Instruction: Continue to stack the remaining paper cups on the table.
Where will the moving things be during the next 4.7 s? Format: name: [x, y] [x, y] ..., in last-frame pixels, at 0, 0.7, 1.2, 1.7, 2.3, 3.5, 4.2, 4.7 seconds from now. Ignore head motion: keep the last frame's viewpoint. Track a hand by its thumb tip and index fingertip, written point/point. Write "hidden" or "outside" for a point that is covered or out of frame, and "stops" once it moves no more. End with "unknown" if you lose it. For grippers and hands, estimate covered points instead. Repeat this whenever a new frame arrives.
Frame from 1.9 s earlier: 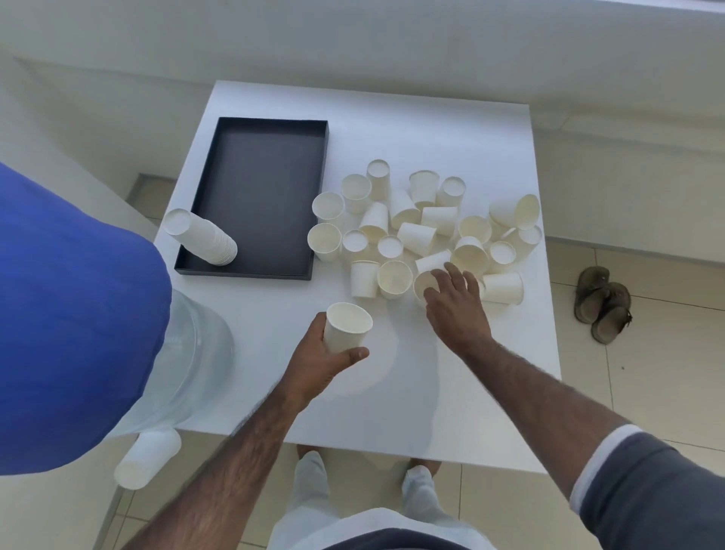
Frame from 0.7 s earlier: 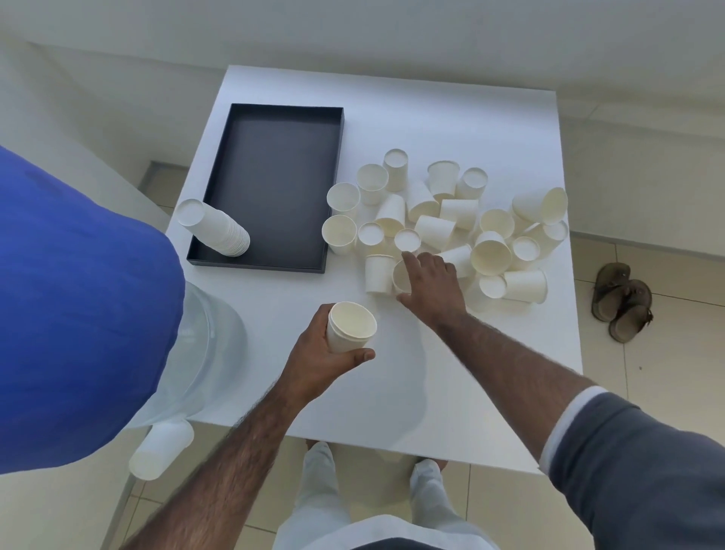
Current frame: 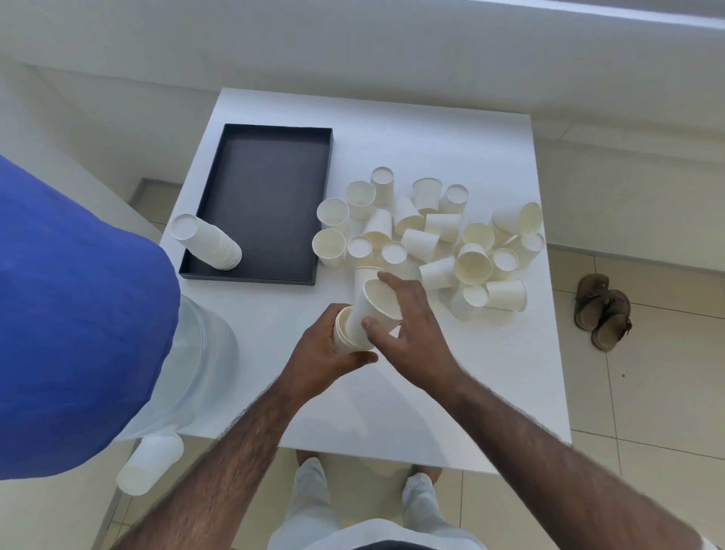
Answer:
stack of white paper cups: [349, 330] [454, 332] [485, 328] [404, 299] [440, 301] [402, 292] [466, 315] [441, 295]
white paper cup: [366, 279] [366, 279] [378, 285] [385, 307] hidden hidden hidden hidden
white paper cup: [330, 247] [330, 247] [330, 247] [330, 247] [330, 247] [380, 300] hidden hidden
white paper cup: [360, 252] [360, 252] [360, 252] [360, 252] [360, 252] [360, 252] [365, 255] [369, 294]
left hand: [378, 356]/[359, 315] [389, 310]/[346, 284] [384, 307]/[361, 284] [401, 332]/[385, 290] [343, 270]/[299, 239] [403, 327]/[395, 276] [374, 265]/[365, 241] [344, 285]/[359, 286]
right hand: [367, 322]/[381, 277] [448, 331]/[469, 301] [478, 323]/[500, 295] [397, 294]/[417, 263] [432, 307]/[461, 269] [383, 307]/[411, 254] [453, 317]/[488, 281] [429, 300]/[463, 260]

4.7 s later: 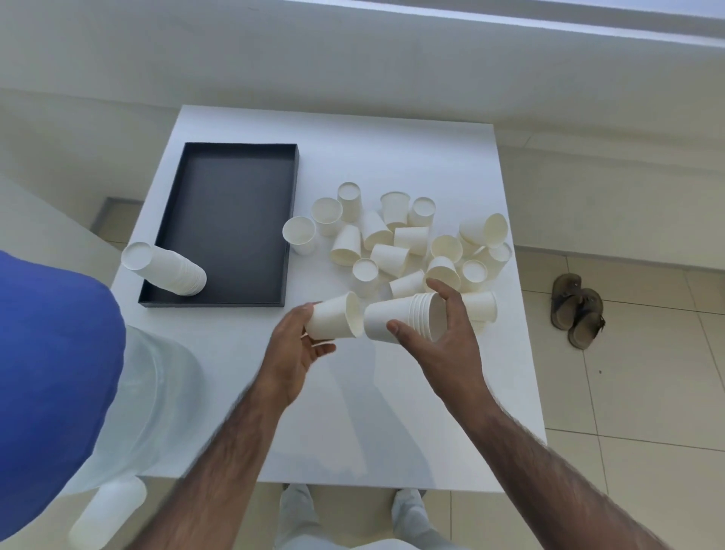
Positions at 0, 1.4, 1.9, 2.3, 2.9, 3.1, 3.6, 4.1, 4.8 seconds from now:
stack of white paper cups: [404, 319] [282, 327] [322, 304] [340, 311] [322, 311] [320, 314] [341, 315] [373, 321] [357, 320]
white paper cup: [365, 276] [359, 278] [331, 251] [353, 266] hidden hidden hidden hidden hidden
white paper cup: [443, 273] [443, 273] [443, 273] [443, 273] [443, 273] [441, 278] [427, 282] hidden hidden
left hand: [309, 310]/[325, 309] [257, 315]/[278, 316] [301, 292]/[330, 293] [333, 289]/[358, 281] [311, 309]/[332, 306] [305, 310]/[328, 310] [313, 295]/[329, 303] [336, 297]/[359, 317] [324, 300]/[347, 314]
right hand: [391, 325]/[425, 281] [358, 294]/[355, 276] [332, 256]/[367, 222] [335, 297]/[386, 215] [445, 281]/[461, 259] [460, 282]/[465, 275] [456, 262]/[435, 260] [448, 273]/[425, 270] [501, 316]/[511, 321]

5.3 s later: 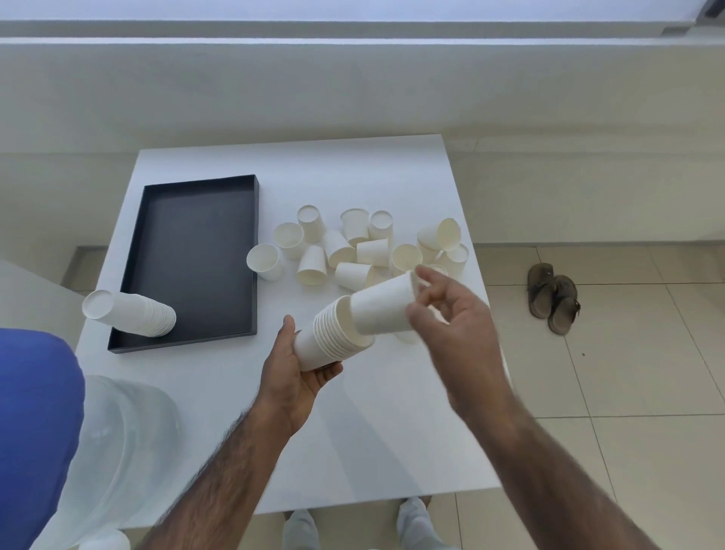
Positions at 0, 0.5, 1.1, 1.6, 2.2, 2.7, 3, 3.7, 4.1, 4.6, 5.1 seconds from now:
stack of white paper cups: [331, 336] [321, 335] [300, 341] [322, 352] [381, 368] [482, 367] [489, 364] [405, 348] [465, 351] [452, 345] [411, 340]
white paper cup: [408, 322] [408, 322] [412, 321] [364, 334] hidden hidden hidden hidden hidden hidden hidden
white paper cup: [373, 305] [373, 305] [373, 305] [373, 305] [373, 305] [387, 352] [389, 351] [378, 347] hidden hidden hidden
white paper cup: [355, 277] [355, 277] [355, 277] [355, 277] [355, 277] [355, 277] [355, 277] [355, 277] [355, 277] [349, 308] [337, 344]
left hand: [293, 316]/[320, 329] [284, 327]/[310, 335] [266, 335]/[291, 339] [277, 337]/[296, 348] [331, 345]/[363, 359] [380, 377]/[373, 334] [382, 376]/[376, 342] [363, 370]/[361, 313] [339, 309]/[347, 267] [341, 322]/[344, 294] [337, 369]/[331, 323]
right hand: [410, 308]/[417, 315] [416, 299]/[422, 293] [402, 332]/[422, 313] [379, 357]/[368, 311] [377, 373]/[399, 331] [495, 359]/[502, 354] [501, 355]/[509, 350] [422, 338]/[426, 325] [485, 344]/[478, 338] [469, 337]/[465, 333] [421, 329]/[426, 318]

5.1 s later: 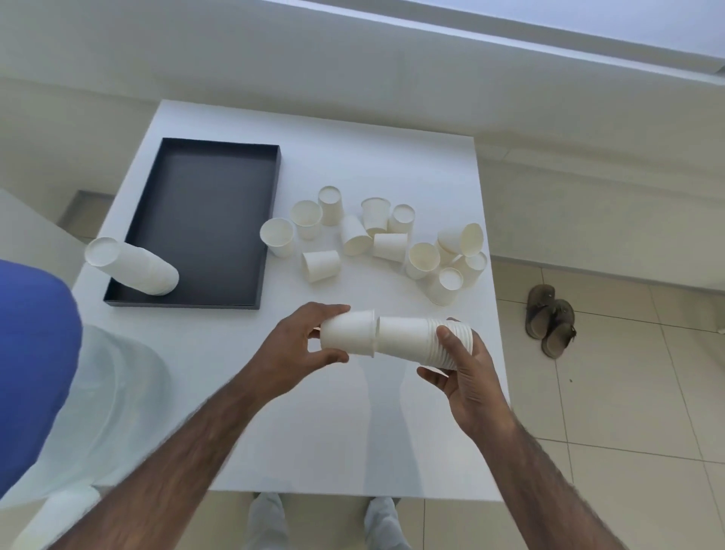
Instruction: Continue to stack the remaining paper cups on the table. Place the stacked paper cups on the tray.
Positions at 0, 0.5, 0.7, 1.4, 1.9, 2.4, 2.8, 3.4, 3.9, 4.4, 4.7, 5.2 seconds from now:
stack of white paper cups: [424, 341] [409, 341] [424, 343] [401, 338] [378, 329] [397, 335] [413, 342] [369, 314] [283, 297] [202, 257] [182, 257] [173, 264]
white paper cup: [321, 265] [321, 265] [343, 281] [326, 313] [344, 323] hidden hidden hidden hidden hidden hidden hidden
white paper cup: [279, 237] [279, 237] [279, 237] [279, 237] [279, 237] [279, 237] [280, 233] [291, 323] hidden hidden hidden hidden
left hand: [345, 358]/[346, 311] [351, 296]/[346, 277] [345, 296]/[333, 269] [319, 288]/[317, 293] [323, 292]/[341, 298] [305, 260]/[250, 234] [301, 245]/[268, 226] [317, 359]/[309, 295] [279, 314]/[251, 283] [208, 276]/[182, 251] [194, 276]/[168, 256] [180, 283]/[164, 274]
right hand: [439, 332]/[441, 321] [426, 333]/[423, 323] [442, 335]/[439, 330] [419, 330]/[425, 320] [392, 320]/[400, 312] [419, 330]/[416, 325] [433, 334]/[430, 330] [388, 307]/[398, 285] [316, 291]/[288, 304] [215, 241]/[202, 254] [195, 239]/[175, 255] [182, 251]/[171, 263]

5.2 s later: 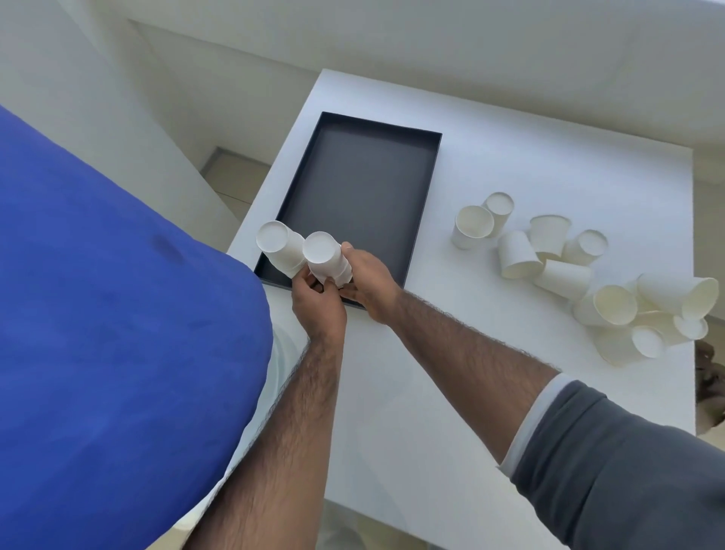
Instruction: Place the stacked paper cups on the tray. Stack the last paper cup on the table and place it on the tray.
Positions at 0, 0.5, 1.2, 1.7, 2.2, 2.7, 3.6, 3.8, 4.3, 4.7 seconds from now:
white paper cup: [679, 295] [679, 295] [679, 295] [672, 294] [629, 348] [498, 338] [509, 333] [522, 332] [506, 339] [509, 328]
white paper cup: [607, 306] [607, 306] [607, 306] [607, 306] [607, 306] [607, 306] [576, 324] [525, 324] hidden hidden
white paper cup: hidden hidden hidden hidden [704, 305] [704, 305] [704, 305] [704, 305] [644, 294] [661, 301]
left hand: [331, 279]/[316, 265] [362, 322]/[347, 301] [537, 334]/[529, 301] [527, 336]/[531, 313] [542, 302]/[552, 321] [492, 325]/[501, 330] [505, 300]/[523, 320] [509, 302]/[522, 323] [495, 308]/[500, 324] [494, 297]/[501, 318]
right hand: [342, 247]/[329, 257] [421, 313]/[415, 324] [714, 333]/outside [677, 321]/[707, 276] [616, 373]/[653, 312] [647, 321]/[666, 310] [587, 340]/[596, 333] [626, 326]/[619, 297] [636, 311]/[645, 273] [668, 318]/[680, 259]

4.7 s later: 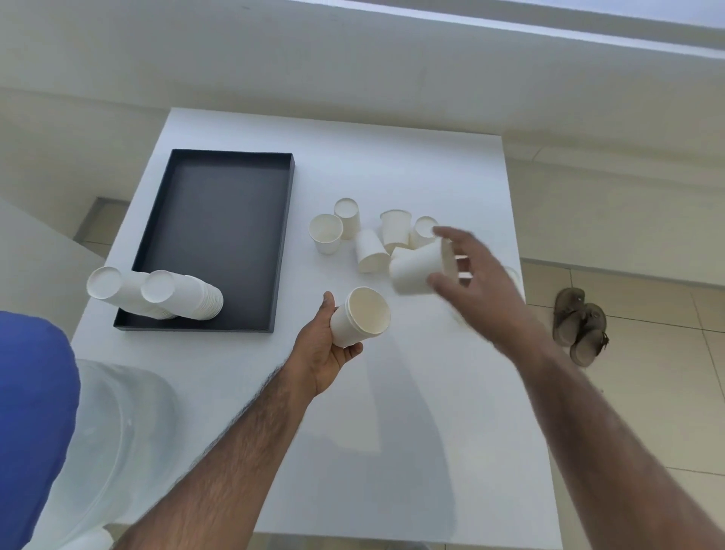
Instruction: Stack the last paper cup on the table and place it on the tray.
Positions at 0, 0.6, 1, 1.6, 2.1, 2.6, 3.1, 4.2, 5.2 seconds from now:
white paper cup: [359, 316] [351, 329] [336, 332] [316, 321] [294, 321] [305, 317] [358, 341] [367, 332] [405, 309]
white paper cup: [411, 263] [411, 263] [418, 259] [338, 302] hidden hidden hidden hidden hidden
white paper cup: [370, 251] [370, 251] [370, 251] [370, 251] [370, 251] [395, 271] [373, 326] hidden hidden
white paper cup: [475, 305] [475, 305] [475, 305] [475, 305] [475, 305] [475, 305] [475, 305] [432, 350] [422, 348]
left hand: [332, 293]/[352, 310] [323, 306]/[345, 320] [307, 312]/[328, 325] [289, 294]/[322, 309] [257, 306]/[286, 317] [269, 299]/[294, 314] [331, 315]/[362, 331] [328, 317]/[352, 323] [431, 354]/[417, 292]
right hand: [432, 280]/[434, 232] [432, 260]/[434, 278] [422, 262]/[422, 264] [335, 319]/[340, 315] [371, 249]/[366, 268] [393, 269]/[393, 284] [365, 356]/[365, 322] [429, 356]/[434, 333] [443, 317]/[400, 307]

